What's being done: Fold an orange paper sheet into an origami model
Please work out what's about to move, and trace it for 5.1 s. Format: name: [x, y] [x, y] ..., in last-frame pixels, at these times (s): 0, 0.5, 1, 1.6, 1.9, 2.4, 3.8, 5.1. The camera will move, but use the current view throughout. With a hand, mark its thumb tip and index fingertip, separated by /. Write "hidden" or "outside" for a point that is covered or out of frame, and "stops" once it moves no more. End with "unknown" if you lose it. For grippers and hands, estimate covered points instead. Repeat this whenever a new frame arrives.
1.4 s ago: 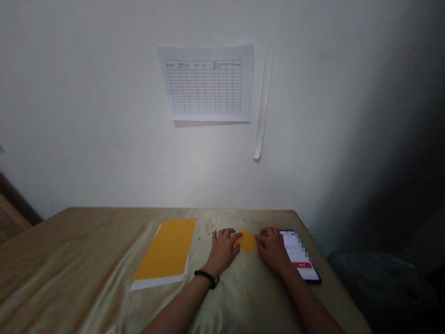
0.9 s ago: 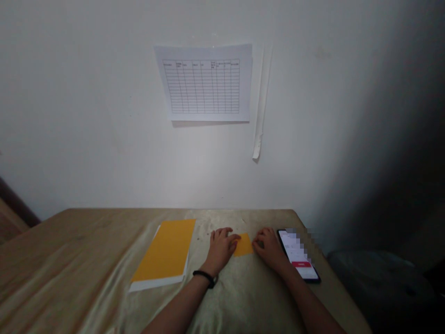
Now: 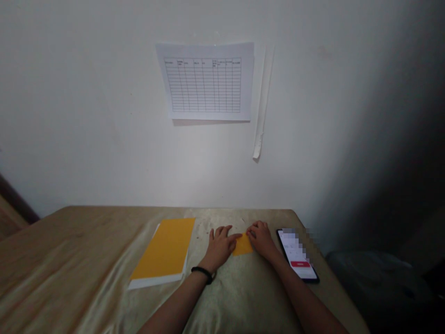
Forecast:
right hand: [250, 232]/[247, 234] [251, 239]/[249, 241] [255, 247]/[253, 250] [251, 233]/[248, 234] [249, 232]/[247, 233] [250, 231]/[248, 231] [250, 234]/[248, 235] [253, 243]/[247, 239]

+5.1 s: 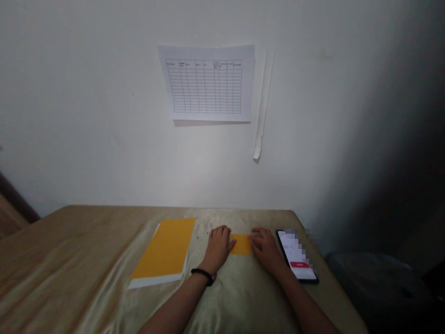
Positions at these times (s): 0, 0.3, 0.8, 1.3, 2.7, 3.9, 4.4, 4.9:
left hand: [234, 241]/[233, 232] [236, 243]/[234, 235] [232, 241]/[239, 237] [237, 245]/[240, 236] [237, 245]/[240, 235] [241, 259]/[241, 235] [228, 239]/[230, 239] [243, 257]/[239, 235]
right hand: [254, 244]/[247, 240] [251, 248]/[244, 241] [250, 240]/[248, 241] [246, 234]/[243, 235] [255, 249]/[252, 251] [258, 249]/[245, 237] [255, 253]/[244, 251] [256, 254]/[244, 244]

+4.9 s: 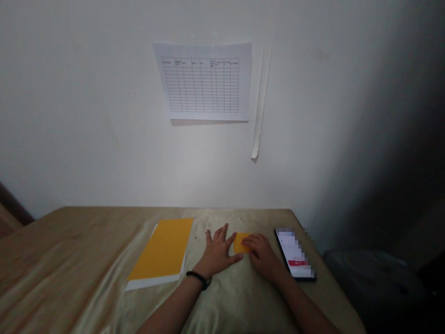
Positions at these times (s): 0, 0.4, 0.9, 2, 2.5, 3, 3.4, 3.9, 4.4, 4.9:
left hand: [241, 257]/[237, 234] [233, 247]/[237, 244] [231, 243]/[234, 245] [235, 244]/[236, 244] [235, 245]/[239, 244] [237, 246]/[239, 244] [236, 245]/[239, 244] stops
right hand: [254, 254]/[242, 243] [254, 249]/[244, 243] [251, 250]/[245, 245] [253, 242]/[248, 236] [250, 245]/[245, 246] [249, 244]/[245, 246] [248, 244]/[246, 246] [247, 242]/[246, 247] [247, 244]/[247, 244] [245, 244]/[245, 240]

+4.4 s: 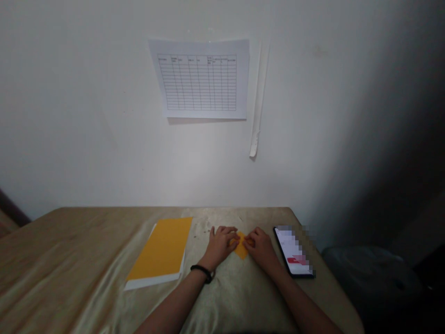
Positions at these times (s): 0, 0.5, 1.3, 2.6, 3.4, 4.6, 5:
right hand: [247, 242]/[246, 242] [244, 242]/[245, 238] [253, 242]/[246, 237] [248, 242]/[245, 242] [245, 234]/[242, 233] [249, 245]/[249, 246] [251, 252]/[249, 253]

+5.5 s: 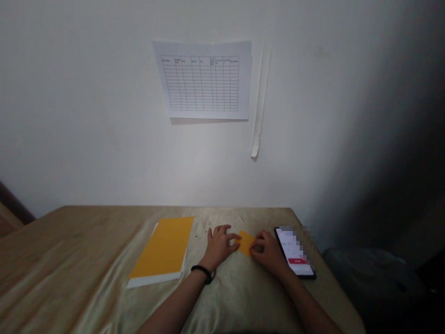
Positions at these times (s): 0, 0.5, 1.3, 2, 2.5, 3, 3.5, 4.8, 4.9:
right hand: [253, 250]/[251, 250] [252, 249]/[250, 251] [247, 238]/[247, 237] [246, 230]/[245, 230] [252, 250]/[252, 249] [251, 252]/[251, 251] [248, 241]/[247, 240] [248, 246]/[248, 245] [249, 248]/[249, 247]

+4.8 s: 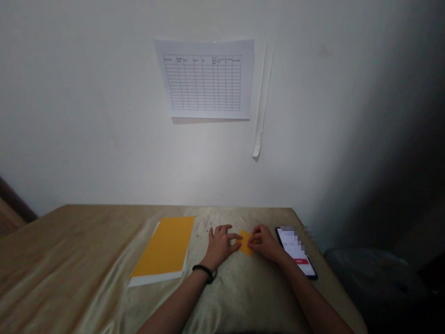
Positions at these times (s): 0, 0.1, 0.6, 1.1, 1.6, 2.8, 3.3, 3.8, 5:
left hand: [240, 246]/[241, 238] [240, 245]/[241, 238] [240, 245]/[241, 238] [240, 245]/[242, 238] [239, 245]/[241, 235] [235, 242]/[235, 237] [237, 234]/[236, 233] [234, 241]/[236, 241] [237, 244]/[235, 247]
right hand: [249, 245]/[249, 244] [250, 247]/[250, 246] [253, 255]/[253, 254] [255, 243]/[253, 238] [251, 247]/[251, 235] [251, 251]/[251, 232] [257, 237]/[255, 236] [258, 244]/[253, 245] [256, 243]/[252, 240]

